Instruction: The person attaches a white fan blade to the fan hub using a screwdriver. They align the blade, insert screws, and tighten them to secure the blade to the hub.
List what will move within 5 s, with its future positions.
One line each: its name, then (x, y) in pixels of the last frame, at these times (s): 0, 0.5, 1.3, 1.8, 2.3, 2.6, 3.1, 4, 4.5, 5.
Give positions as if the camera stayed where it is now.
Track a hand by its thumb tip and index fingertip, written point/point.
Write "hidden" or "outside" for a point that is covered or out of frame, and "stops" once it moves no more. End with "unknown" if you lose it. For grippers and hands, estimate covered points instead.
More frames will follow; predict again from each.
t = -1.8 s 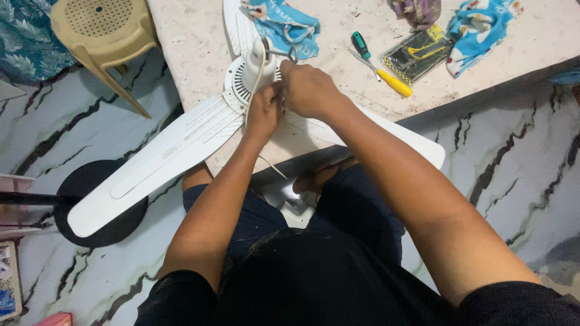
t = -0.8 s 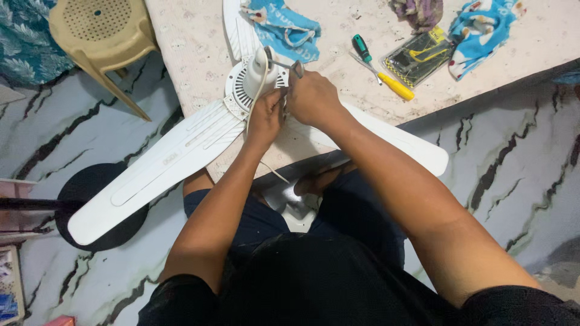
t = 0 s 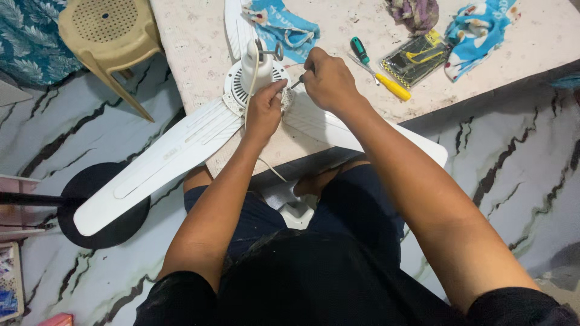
right hand: (308, 72)/(310, 66) (305, 71)/(307, 66) (303, 70)/(305, 66) (301, 63)/(309, 58) (300, 64)/(304, 62) (297, 63)/(301, 61) (299, 66)/(300, 62) (301, 70)/(307, 61) (301, 69)/(306, 63) (293, 68)/(298, 56)

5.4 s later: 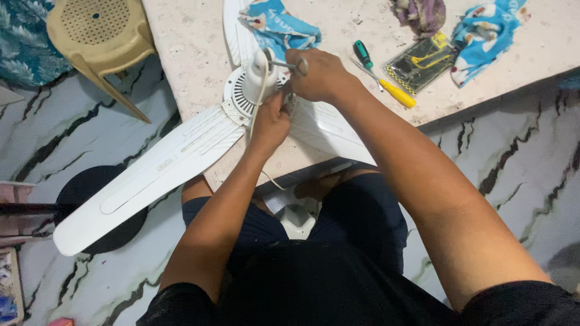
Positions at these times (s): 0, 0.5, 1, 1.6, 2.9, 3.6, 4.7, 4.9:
dark blue-handled screwdriver: hidden hidden hidden (313, 108) (339, 101) (335, 95) (321, 113) (319, 97)
left hand: (280, 113)/(290, 90) (285, 110)/(292, 87) (286, 112)/(287, 86) (295, 143)/(288, 117) (308, 88)/(309, 88) (324, 114)/(323, 108) (305, 139)/(304, 130) (286, 130)/(285, 124)
right hand: (288, 84)/(295, 71) (297, 80)/(301, 70) (296, 89)/(305, 80) (322, 110)/(321, 105) (347, 107)/(348, 104) (340, 112)/(332, 103) (317, 123)/(315, 126) (312, 111)/(313, 111)

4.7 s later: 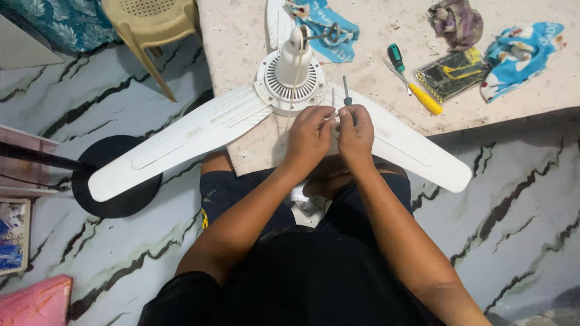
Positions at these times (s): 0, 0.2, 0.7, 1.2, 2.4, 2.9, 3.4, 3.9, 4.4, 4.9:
white three-blade ceiling fan: (291, 81) (291, 81) (289, 74) (293, 81) (307, 26) (311, 15) (315, 6) (320, 42) (319, 63) (315, 71)
dark blue-handled screwdriver: (348, 101) (350, 83) (328, 53) (329, 23) hidden hidden hidden outside outside (364, 25)
left hand: (331, 120)/(331, 111) (317, 105)/(317, 99) (282, 58)/(274, 38) (310, 68)/(307, 31) outside unknown
right hand: (343, 110)/(340, 114) (341, 96)/(341, 97) (317, 62)/(318, 59) (317, 45)/(309, 32) unknown

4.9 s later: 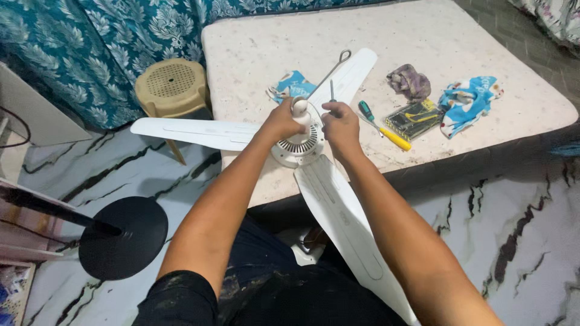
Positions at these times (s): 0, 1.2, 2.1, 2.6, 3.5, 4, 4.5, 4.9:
dark blue-handled screwdriver: (333, 100) (315, 142) (308, 153) (317, 160) stops
left hand: (307, 130)/(297, 104) (303, 153)/(305, 148) (297, 160)/(299, 157) (295, 162)/(297, 159) stops
right hand: (324, 115)/(324, 105) (309, 155)/(312, 152) (307, 162)/(308, 146) (322, 165)/(321, 157) (324, 170)/(326, 164) (327, 168)/(326, 163) (326, 163)/(325, 158) (324, 162)/(324, 157)

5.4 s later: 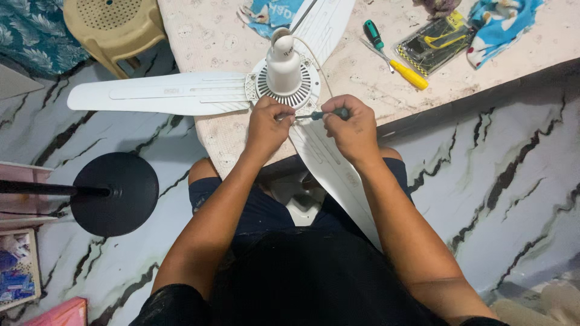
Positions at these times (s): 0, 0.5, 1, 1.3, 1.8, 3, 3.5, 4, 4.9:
dark blue-handled screwdriver: (320, 115) (321, 114) (321, 114) (322, 111) (320, 110) (304, 100) (301, 93) stops
left hand: (294, 118)/(293, 113) (293, 119)/(295, 113) (293, 119)/(293, 114) (295, 120)/(294, 113) (295, 120)/(295, 114) (290, 121)/(297, 113) (291, 118)/(294, 111) (289, 121)/(293, 113) (287, 124)/(281, 113)
right hand: (326, 116)/(325, 110) (328, 114)/(328, 108) (329, 114)/(328, 107) (329, 109)/(329, 102) (328, 108)/(327, 102) (301, 102)/(301, 86) (298, 90)/(296, 77) (302, 93)/(301, 80) (302, 94)/(300, 72)

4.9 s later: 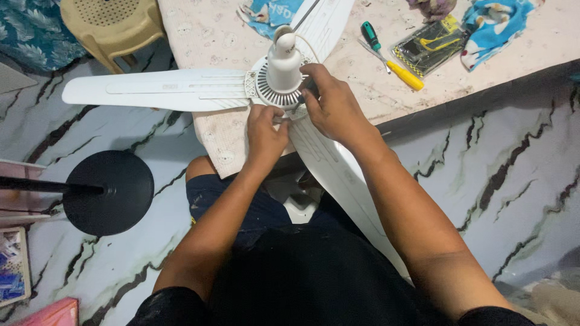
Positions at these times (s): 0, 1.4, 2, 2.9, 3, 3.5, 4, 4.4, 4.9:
white three-blade ceiling fan: (282, 83) (283, 86) (279, 80) (276, 74) (275, 72) (277, 73) (280, 72) (285, 77) (283, 80)
dark blue-handled screwdriver: (305, 91) (303, 91) (301, 91) (293, 86) (292, 81) (298, 83) (298, 92) (299, 100) (296, 111)
left hand: (287, 123)/(282, 112) (298, 123)/(274, 94) (291, 106)/(295, 91) (294, 101)/(294, 93) (295, 101)/(295, 94) (296, 98)/(295, 90) (296, 97)/(296, 89) (297, 106)/(300, 103) (299, 103)/(300, 100)
right hand: (304, 92)/(303, 70) (300, 93)/(298, 71) (302, 95)/(293, 71) (291, 88)/(283, 65) (286, 89)/(286, 70) (288, 85)/(288, 60) (297, 92)/(289, 69) (287, 101)/(297, 88) (300, 110)/(292, 92)

